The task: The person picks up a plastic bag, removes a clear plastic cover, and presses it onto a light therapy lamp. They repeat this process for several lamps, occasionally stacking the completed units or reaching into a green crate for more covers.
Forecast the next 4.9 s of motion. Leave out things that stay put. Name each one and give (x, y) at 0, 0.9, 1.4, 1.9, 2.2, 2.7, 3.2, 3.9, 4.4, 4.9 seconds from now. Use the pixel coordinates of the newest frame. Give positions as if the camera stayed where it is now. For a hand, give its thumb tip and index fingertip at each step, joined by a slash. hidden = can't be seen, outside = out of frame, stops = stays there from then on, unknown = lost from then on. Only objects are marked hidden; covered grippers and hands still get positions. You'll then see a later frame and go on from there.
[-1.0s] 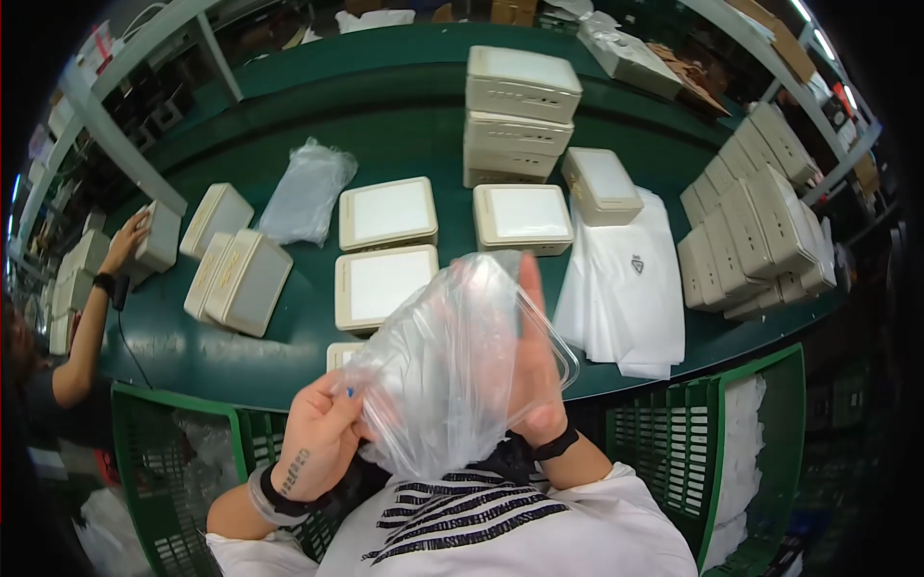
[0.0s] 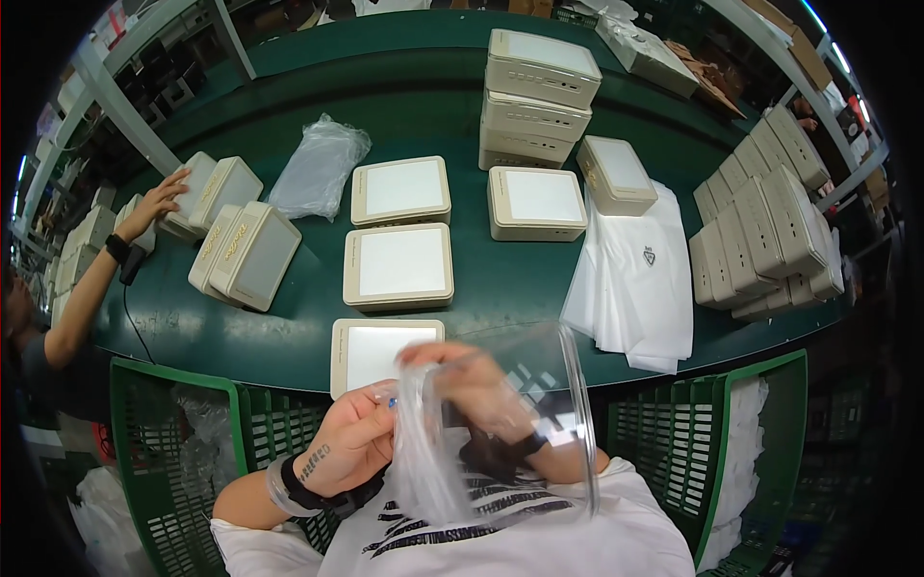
clear plastic bag: (424, 447) (180, 484) hidden hidden hidden hidden hidden hidden hidden hidden
clear plastic cover: (513, 421) (560, 331) (479, 370) (506, 343) (550, 191) (537, 194) (537, 194) (545, 204) (543, 206) (540, 194)
clear plastic cover: (507, 421) (558, 316) (445, 368) (339, 333) (300, 323) (376, 384) (393, 390) (371, 381) (364, 410) (332, 399)
left hand: (393, 404)/(424, 391) (149, 504)/(135, 499) (478, 480)/(430, 301) (333, 406)/(380, 301) (327, 424)/(375, 298) (369, 518)/(438, 355) (367, 522)/(436, 365) (352, 514)/(426, 351) (402, 426)/(446, 388) (337, 481)/(420, 328)
right hand: (442, 376)/(415, 358) (638, 351)/(556, 237) (494, 418)/(501, 255) (583, 341)/(513, 246) (569, 254)/(569, 144) (535, 232)/(508, 166) (538, 239)/(506, 168) (594, 234)/(584, 169) (588, 244)/(573, 177) (566, 237)/(563, 166)

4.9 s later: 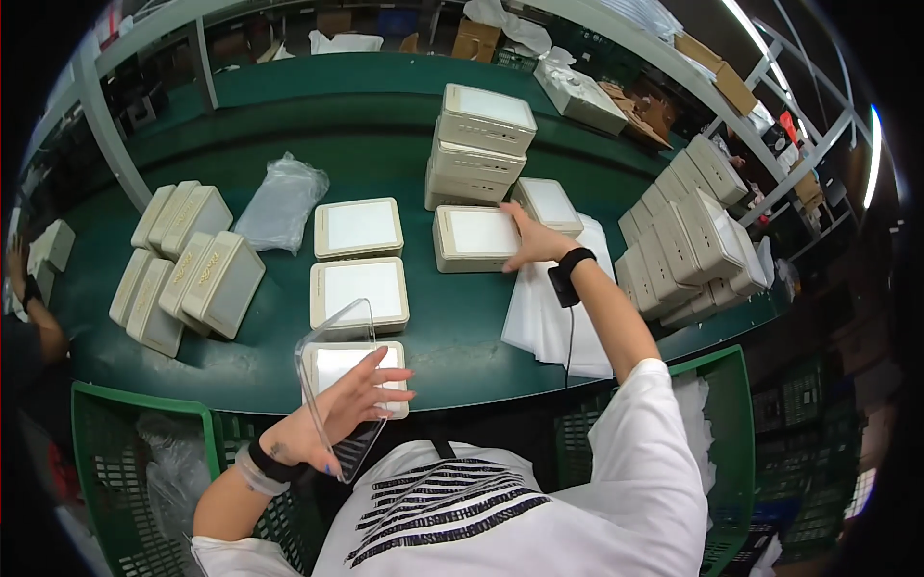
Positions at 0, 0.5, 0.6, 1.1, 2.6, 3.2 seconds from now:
clear plastic cover: (479, 231) (482, 241) (497, 239) (476, 282) hidden hidden
clear plastic cover: (341, 389) (375, 360) (366, 313) stops
cream light therapy lamp: (478, 238) (484, 258) (499, 259) (479, 282) (440, 130) (437, 185)
left hand: (332, 481)/(386, 347) (376, 432)/(346, 316) (369, 399)/(313, 293) (405, 322)/(408, 289) (302, 165)/(343, 147) (315, 246)/(357, 141)
right hand: (503, 268)/(500, 205) (508, 260)/(516, 220) (524, 262)/(523, 230) (508, 342)/(539, 233) (500, 173)/(514, 115) (488, 259)/(516, 143)

